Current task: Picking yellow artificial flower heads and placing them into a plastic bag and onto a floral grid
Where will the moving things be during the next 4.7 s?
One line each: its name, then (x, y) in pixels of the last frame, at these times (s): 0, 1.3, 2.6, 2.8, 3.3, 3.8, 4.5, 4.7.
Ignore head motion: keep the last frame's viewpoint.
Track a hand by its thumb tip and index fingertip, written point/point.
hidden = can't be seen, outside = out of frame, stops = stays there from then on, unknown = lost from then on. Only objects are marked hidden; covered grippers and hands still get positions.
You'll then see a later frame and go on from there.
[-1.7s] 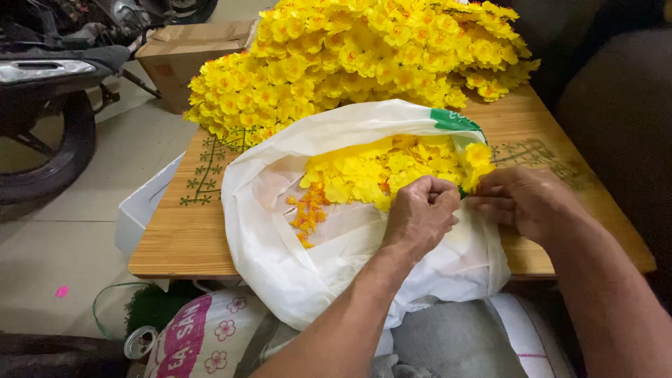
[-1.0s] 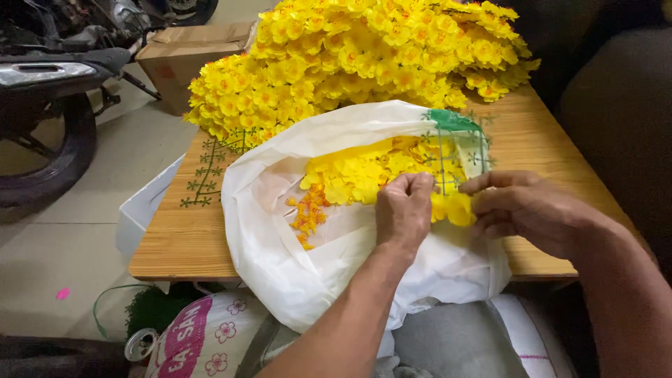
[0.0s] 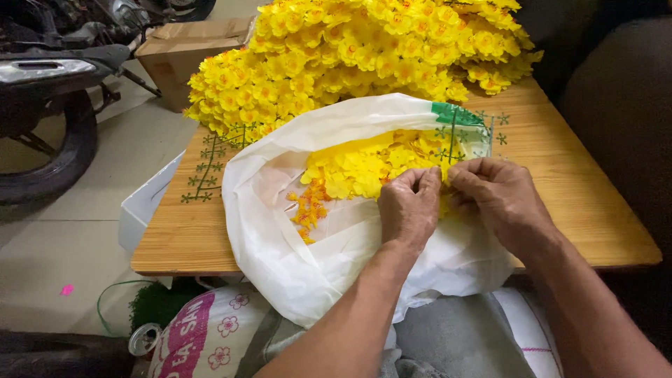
green plastic sprig with yellow flowers: (460, 155) (461, 154) (464, 153) (464, 153) (464, 151) (471, 155) (506, 164) (509, 164)
left hand: (435, 169)/(436, 187) (429, 174)/(436, 176) (435, 178)/(439, 178) (433, 178)/(438, 177) (435, 174)/(443, 174) (447, 175)/(449, 171) (411, 162)/(413, 162) (378, 160)/(382, 158)
right hand: (450, 171)/(452, 179) (443, 181)/(444, 179) (449, 184)/(450, 184) (448, 186)/(448, 187) (451, 190)/(452, 189) (460, 183)/(460, 186) (484, 175)/(484, 173) (492, 174)/(499, 168)

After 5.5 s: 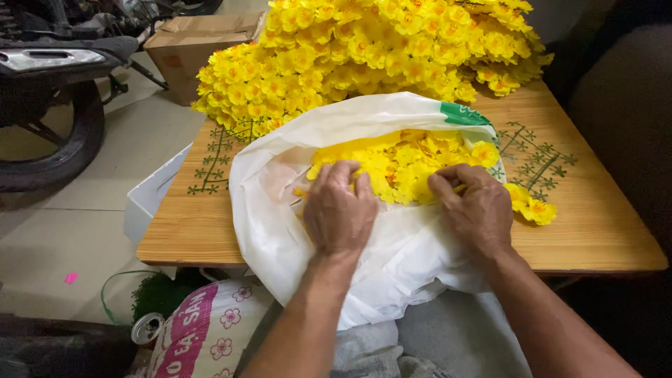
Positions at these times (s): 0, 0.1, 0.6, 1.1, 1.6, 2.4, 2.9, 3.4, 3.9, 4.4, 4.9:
left hand: (361, 177)/(357, 168) (345, 189)/(336, 176) (339, 186)/(328, 169) (384, 182)/(389, 175) (382, 155)/(380, 158) (388, 154)/(390, 145) (415, 171)/(417, 171) (421, 175)/(420, 173) (408, 182)/(409, 176) (405, 180)/(405, 177) (403, 168)/(405, 181)
right hand: (432, 179)/(436, 179) (442, 172)/(442, 175) (434, 178)/(437, 177) (435, 180)/(438, 175) (431, 175)/(434, 175) (426, 175)/(431, 175) (427, 174)/(432, 174) (429, 174)/(432, 175) (430, 174)/(433, 171) (419, 180)/(423, 178) (416, 181)/(423, 177)

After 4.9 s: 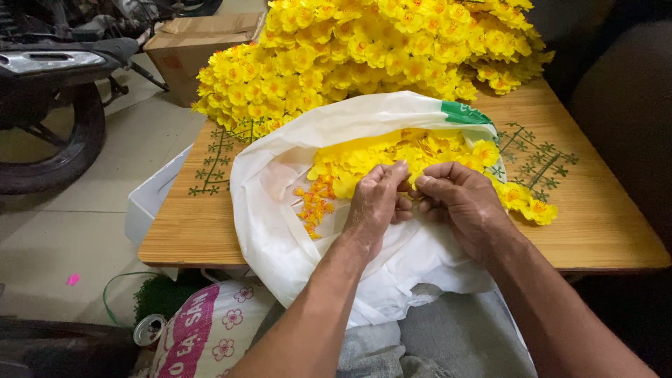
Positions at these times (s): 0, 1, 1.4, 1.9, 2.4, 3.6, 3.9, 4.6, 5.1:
yellow artificial flower head: hidden (390, 203) (384, 202) (386, 189) (390, 178) (388, 184) (393, 184) hidden hidden
left hand: (404, 167)/(407, 181) (382, 178)/(384, 168) (354, 182)/(354, 169) (363, 184)/(370, 175) (383, 183)/(391, 179) (380, 173)/(386, 183) (390, 172)/(388, 184) (340, 180)/(344, 171) (344, 180)/(346, 171)
right hand: (418, 180)/(424, 176) (405, 200)/(396, 195) (401, 190)/(400, 177) (393, 189)/(398, 189) (395, 175)/(402, 176) (393, 187)/(400, 184) (394, 185)/(400, 183) (371, 169)/(380, 158) (376, 154)/(374, 156)

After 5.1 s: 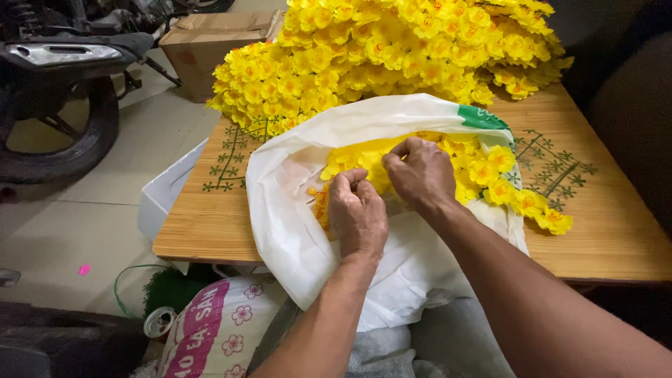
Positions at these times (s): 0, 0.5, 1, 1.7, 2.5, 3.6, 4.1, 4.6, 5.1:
left hand: (360, 182)/(362, 173) (361, 182)/(364, 172) (360, 178)/(363, 171) (369, 176)/(370, 174) (381, 177)/(384, 178) (384, 179)/(388, 176) (390, 163)/(391, 183) (390, 175)/(391, 188) (391, 179)/(391, 188)
right hand: (392, 157)/(390, 159) (379, 162)/(376, 165) (386, 160)/(393, 175) (403, 166)/(415, 162) (413, 171)/(420, 172) (398, 181)/(405, 182) (398, 182)/(402, 182) (399, 187)/(404, 177) (403, 190)/(407, 178)

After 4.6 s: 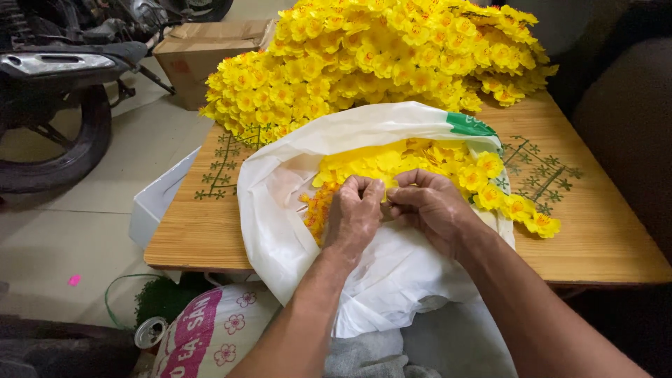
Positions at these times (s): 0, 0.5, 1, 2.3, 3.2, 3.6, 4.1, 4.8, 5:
green plastic sprig with yellow flowers: (521, 185) (521, 185) (521, 185) (519, 175) (509, 172) (508, 171) (503, 170) (507, 172) (503, 169)
yellow artificial flower head: (385, 191) (386, 190) (387, 186) (478, 169) (485, 162) (489, 165) (476, 164) (488, 173) (482, 172)
left hand: (379, 181)/(381, 195) (380, 186)/(381, 194) (377, 182)/(379, 187) (504, 167)/(458, 159) (484, 172)/(468, 168) (484, 170)/(472, 172) (482, 176)/(476, 175) (490, 177)/(483, 172) (487, 180)/(469, 170)
right hand: (389, 194)/(393, 183) (393, 196)/(397, 184) (386, 199)/(385, 193) (522, 186)/(537, 195) (504, 187)/(510, 187) (502, 186)/(505, 185) (503, 187)/(507, 185) (497, 188)/(504, 188) (493, 187)/(501, 188)

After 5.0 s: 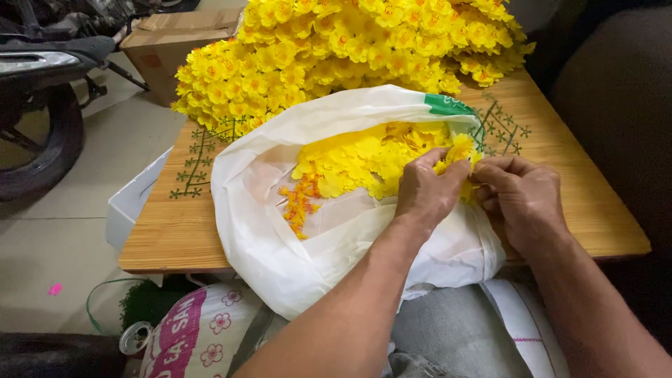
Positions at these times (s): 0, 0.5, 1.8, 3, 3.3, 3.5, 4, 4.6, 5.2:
yellow artificial flower head: (461, 153) (465, 158) (460, 131) stops
left hand: (465, 160)/(449, 151) (471, 163)/(450, 155) (351, 170)/(350, 170) (320, 182)/(314, 185) (326, 168)/(328, 173) (324, 146)/(328, 150) (307, 179)/(304, 176) (331, 179)/(328, 183) (362, 184)/(365, 180)
right hand: (473, 168)/(481, 168) (469, 168)/(478, 171) (493, 152)/(490, 145) (392, 175)/(387, 186) (392, 178)/(388, 184) (393, 177)/(389, 182) (394, 180)/(400, 168) (389, 184)/(389, 179) (368, 182)/(371, 180)

